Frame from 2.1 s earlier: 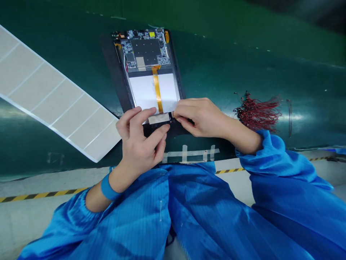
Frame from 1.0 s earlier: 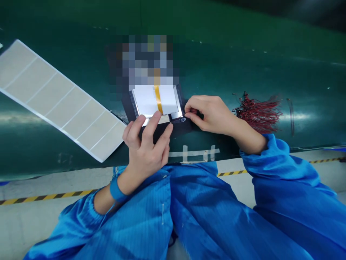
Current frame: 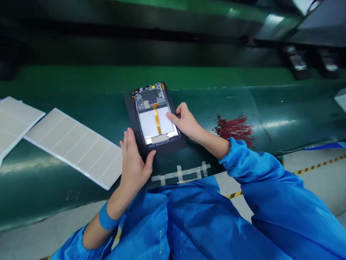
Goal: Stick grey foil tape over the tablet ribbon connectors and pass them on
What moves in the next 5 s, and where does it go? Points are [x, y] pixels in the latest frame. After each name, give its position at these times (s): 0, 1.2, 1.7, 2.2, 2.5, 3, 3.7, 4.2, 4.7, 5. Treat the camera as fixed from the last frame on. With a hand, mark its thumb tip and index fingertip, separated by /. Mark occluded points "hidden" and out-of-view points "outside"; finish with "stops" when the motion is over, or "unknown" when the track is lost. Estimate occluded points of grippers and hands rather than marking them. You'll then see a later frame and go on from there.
open tablet on black foam tray: [155, 114] [213, 62] stops
open tablet on black foam tray: hidden hidden hidden hidden [123, 130] [150, 140] [161, 135] stops
backing sheet of grey foil tape strips: [77, 147] [77, 147] [77, 147] [77, 147] [77, 147] [77, 147] [72, 149] [93, 172] [106, 170] [109, 169]
grey foil tape strip: hidden hidden hidden hidden hidden hidden hidden [88, 192] [93, 190] [97, 186]
right hand: [164, 114]/[176, 114] [214, 112]/[212, 108] [230, 120]/[229, 119] [164, 124]/[164, 114] [160, 153]/[159, 115] [184, 138]/[184, 118] [130, 178]/[115, 170] [105, 185]/[101, 177] [111, 175]/[105, 174] [119, 177]/[110, 174]

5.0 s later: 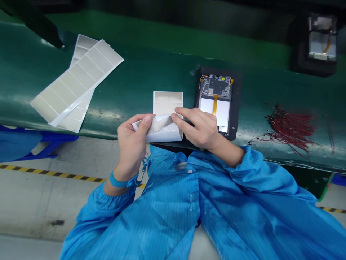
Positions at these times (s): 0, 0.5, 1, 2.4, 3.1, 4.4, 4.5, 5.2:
backing sheet of grey foil tape strips: [167, 116] [169, 117] [165, 117] [151, 97] stops
grey foil tape strip: [161, 123] [162, 124] [186, 122] [208, 124] [210, 124] [214, 124] stops
thin red and black wire component: hidden hidden hidden hidden hidden [253, 131] [251, 130] [220, 131]
left hand: [152, 116]/[153, 118] [153, 116]/[154, 119] [157, 132]/[148, 107] [197, 136]/[205, 126] [198, 138]/[206, 126] [260, 133]/[249, 136] [252, 132]/[246, 133] [206, 137]/[212, 130]
right hand: [179, 122]/[169, 119] [178, 120]/[171, 118] [197, 116]/[194, 121] [214, 127]/[214, 128] [213, 127]/[218, 127] [257, 131]/[251, 134] [254, 129]/[250, 133] [224, 133]/[221, 135]

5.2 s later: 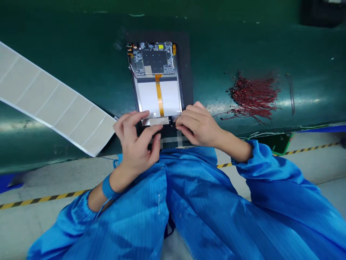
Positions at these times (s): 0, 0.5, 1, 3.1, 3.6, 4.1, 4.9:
open tablet on black foam tray: hidden hidden hidden hidden hidden [121, 69] [156, 93]
thin red and black wire component: hidden hidden hidden hidden hidden [204, 121] [175, 147]
left hand: [158, 136]/[162, 128] [160, 137]/[169, 129] [162, 135]/[173, 128] unknown
right hand: [178, 126]/[178, 128] [175, 125]/[176, 128] [176, 124]/[176, 126] [132, 29]/[121, 19] [270, 66]/[256, 72] [203, 123]/[202, 125] [179, 146]/[180, 150]

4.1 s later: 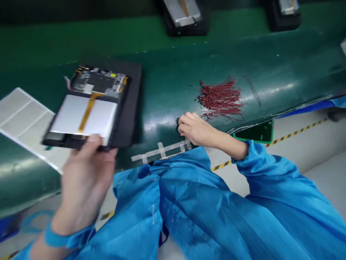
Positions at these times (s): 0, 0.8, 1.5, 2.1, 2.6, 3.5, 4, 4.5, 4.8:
open tablet on black foam tray: [91, 107] [129, 117] stops
backing sheet of grey foil tape strips: [30, 126] [30, 126] [30, 126] [30, 126] [30, 126] [30, 126] [35, 139] [48, 156] [63, 166]
grey foil tape strip: hidden hidden hidden hidden hidden hidden hidden [62, 196] [44, 198]
thin red and black wire component: [181, 130] [149, 162] [147, 153] [148, 146] [149, 147] [151, 146] hidden hidden hidden
left hand: [113, 139]/[103, 135] [149, 165]/[146, 168] [142, 156]/[144, 152] [136, 157]/[135, 148] [143, 160]/[147, 151] [147, 161]/[151, 148] [116, 173]/[92, 158] [76, 195]/[53, 185] [33, 197]/[35, 183]
right hand: [180, 132]/[181, 134] [152, 161]/[154, 163] [151, 152]/[151, 155] [154, 147]/[155, 150] [154, 147]/[155, 150] [155, 146]/[154, 146] [164, 117]/[164, 119] [72, 187]/[68, 182] [56, 179]/[57, 172]

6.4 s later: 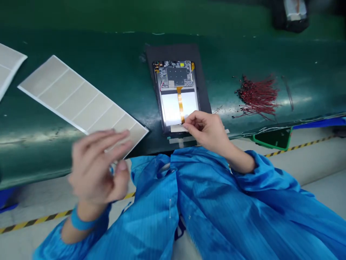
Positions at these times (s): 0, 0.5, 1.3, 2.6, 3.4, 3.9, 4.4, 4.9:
open tablet on black foam tray: [177, 96] [177, 96] [177, 96] [177, 96] [177, 96] [177, 96] [177, 96] [183, 62]
grey foil tape strip: [178, 129] [176, 130] [176, 131] [175, 131] [171, 129] [171, 129] [233, 10] [233, 10]
left hand: [135, 161]/[142, 143] [168, 148]/[179, 130] [168, 145]/[178, 126] [168, 145]/[174, 127] [172, 139]/[176, 128] [173, 141]/[174, 125] [168, 146]/[172, 127] [156, 144]/[160, 124]
right hand: [183, 126]/[187, 129] [183, 127]/[186, 130] [183, 126]/[185, 129] [190, 136]/[184, 125] [195, 135]/[189, 127] [191, 131]/[184, 125] [197, 133]/[189, 124] [180, 98]/[174, 85]

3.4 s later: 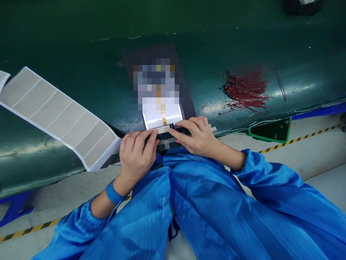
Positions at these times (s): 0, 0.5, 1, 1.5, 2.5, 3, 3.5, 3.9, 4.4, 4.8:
open tablet on black foam tray: [159, 97] [159, 97] [159, 97] [159, 64] outside outside outside outside hidden hidden
open tablet on black foam tray: hidden hidden hidden outside hidden hidden [136, 92] [169, 98] [163, 97] [163, 97]
grey foil tape strip: [163, 130] [163, 130] [210, 3] [210, 3] [210, 3] [210, 3] [210, 3] [210, 3] hidden hidden
thin red and black wire component: hidden hidden hidden hidden hidden [229, 103] [222, 107] [197, 125] [177, 134] [169, 137]
left hand: [157, 142]/[158, 130] [159, 144]/[157, 128] [154, 149]/[154, 130] [139, 148]/[136, 130] unknown
right hand: [179, 136]/[172, 129] [176, 132]/[168, 127] [182, 133]/[172, 125] [161, 100]/[155, 87] [219, 88]/[212, 77] [232, 107]/[227, 107] [223, 107]/[220, 112] [200, 124]/[202, 129] [182, 131]/[181, 137] [177, 133]/[177, 137]

